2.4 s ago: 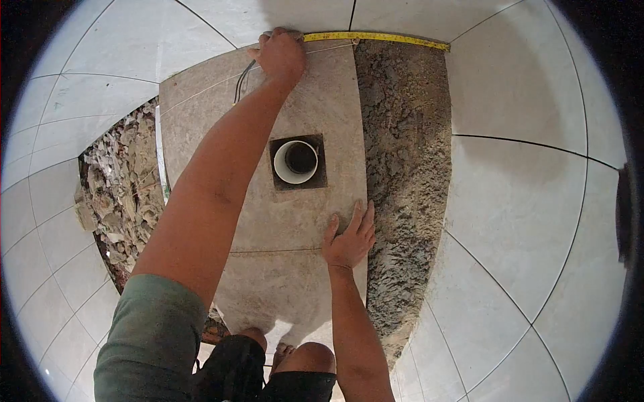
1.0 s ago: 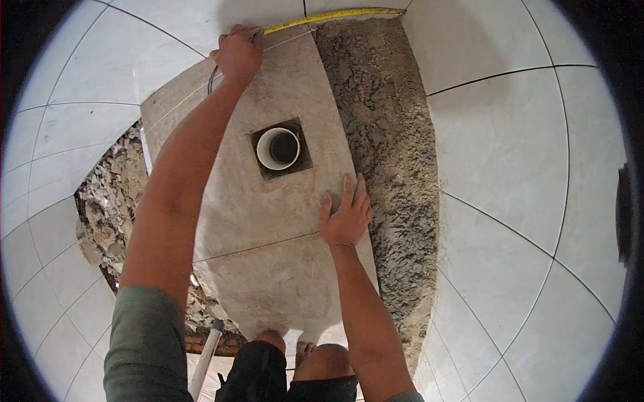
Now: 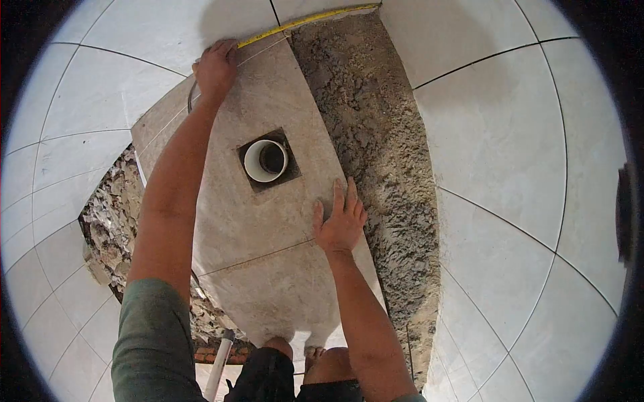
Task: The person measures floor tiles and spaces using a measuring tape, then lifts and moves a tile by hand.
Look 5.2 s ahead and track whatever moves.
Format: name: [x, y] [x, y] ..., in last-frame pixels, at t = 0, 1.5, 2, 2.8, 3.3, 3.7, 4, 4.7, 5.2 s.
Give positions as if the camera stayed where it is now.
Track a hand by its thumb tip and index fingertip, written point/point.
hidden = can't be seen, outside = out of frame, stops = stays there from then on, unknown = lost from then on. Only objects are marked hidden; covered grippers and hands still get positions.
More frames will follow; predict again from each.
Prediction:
green and pink tape measure with yellow blade: [221, 52] [219, 68] [222, 64] [223, 69] [291, 224] [289, 259] [259, 284] [256, 242] [262, 235]
left hand: [233, 49]/[233, 42] [376, 4]/[372, 8] [386, 13]/[384, 15] [236, 67]/[219, 57] [295, 210]/[298, 216] [297, 257]/[297, 260] [268, 286]/[265, 277] [264, 244]/[258, 233] [270, 237]/[258, 223]
right hand: [321, 203]/[339, 181] [321, 204]/[338, 182] [321, 204]/[339, 183] [320, 202]/[338, 181] [324, 205]/[340, 184] [313, 256]/[318, 245] [349, 263]/[344, 264] [404, 190]/[399, 195] [412, 181]/[410, 184]

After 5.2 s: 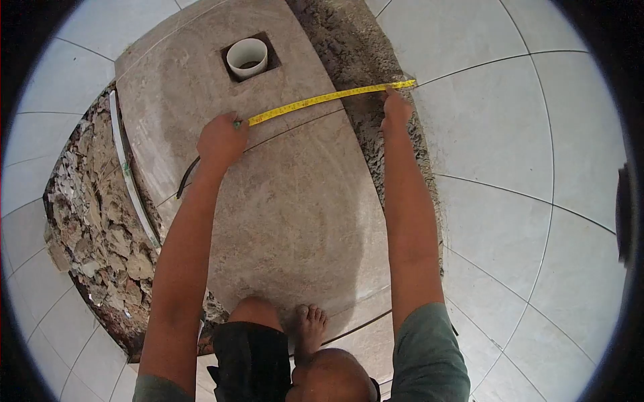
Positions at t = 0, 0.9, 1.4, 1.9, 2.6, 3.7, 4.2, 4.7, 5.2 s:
green and pink tape measure with yellow blade: [238, 126] [240, 134] [241, 134] [240, 134] [252, 226] outside outside outside outside
large beige floor tile: [372, 357] [372, 357] [372, 357] [372, 357] [372, 357] [372, 357] [372, 357] [372, 357] [356, 362]
left hand: [247, 123]/[234, 116] [247, 136]/[237, 136] [247, 135]/[237, 136] [247, 134]/[235, 137] [260, 218]/[264, 216] outside/[340, 399] outside outside outside
right hand: [387, 88]/[385, 94] [389, 87]/[389, 90] [389, 87]/[389, 90] [390, 87]/[387, 91] [429, 144]/[421, 146] [323, 388]/[330, 381] [338, 398]/[337, 389] [409, 371]/[419, 367] [415, 357]/[422, 352]

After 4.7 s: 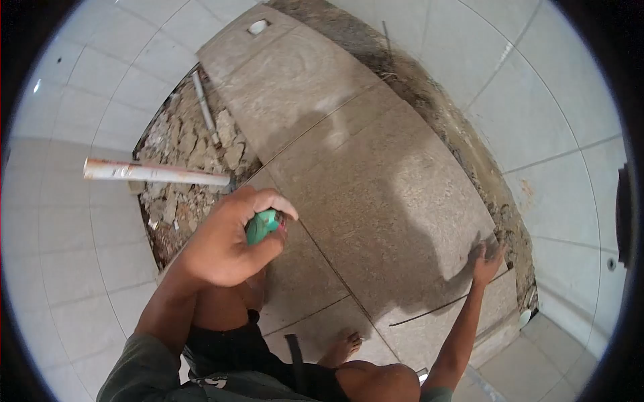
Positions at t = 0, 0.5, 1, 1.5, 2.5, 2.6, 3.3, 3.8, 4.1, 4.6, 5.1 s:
green and pink tape measure with yellow blade: [265, 226] [214, 315] [248, 274] [321, 235] [273, 220] [269, 214] [268, 215] [273, 218] [271, 217] [271, 215] [278, 214]
left hand: [275, 232]/[285, 220] [228, 316]/[231, 307] [260, 269]/[260, 272] [326, 248]/[324, 233] [276, 220]/[274, 212] [272, 214]/[270, 207] [277, 200]/[276, 195] stops
right hand: [486, 244]/[502, 242] [488, 225]/[497, 222] [489, 230]/[493, 227] [388, 218]/[389, 215] [329, 175]/[333, 179] [335, 159]/[339, 161] [333, 155]/[334, 150] [339, 152]/[333, 147] [340, 153]/[336, 147] [342, 151]/[338, 144] [344, 149]/[342, 143]

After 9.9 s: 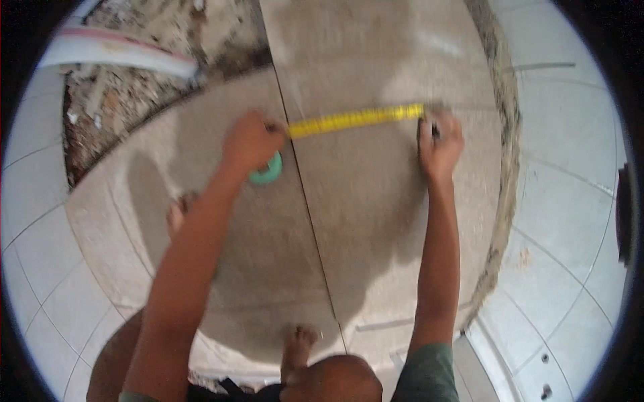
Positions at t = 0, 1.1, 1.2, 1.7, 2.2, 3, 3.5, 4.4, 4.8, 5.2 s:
green and pink tape measure with yellow blade: [265, 168] [264, 166] [264, 166] [265, 165] [264, 165] [264, 166] [265, 166] [300, 229] [308, 266] [292, 286]
left hand: [278, 133]/[270, 129] [283, 134]/[275, 132] [282, 132]/[275, 130] [282, 130]/[275, 130] [281, 128]/[273, 127] [280, 133]/[272, 127] [282, 132]/[276, 128] [307, 193]/[310, 196] [317, 233]/[319, 235] [302, 257]/[303, 257]
right hand: [426, 119]/[429, 112] [428, 125]/[430, 114] [429, 125]/[430, 115] [430, 128]/[430, 117] [430, 125]/[429, 115] [427, 122]/[426, 110] [427, 120]/[428, 110] [434, 294]/[450, 289] [381, 320]/[395, 311] [383, 319]/[380, 306]

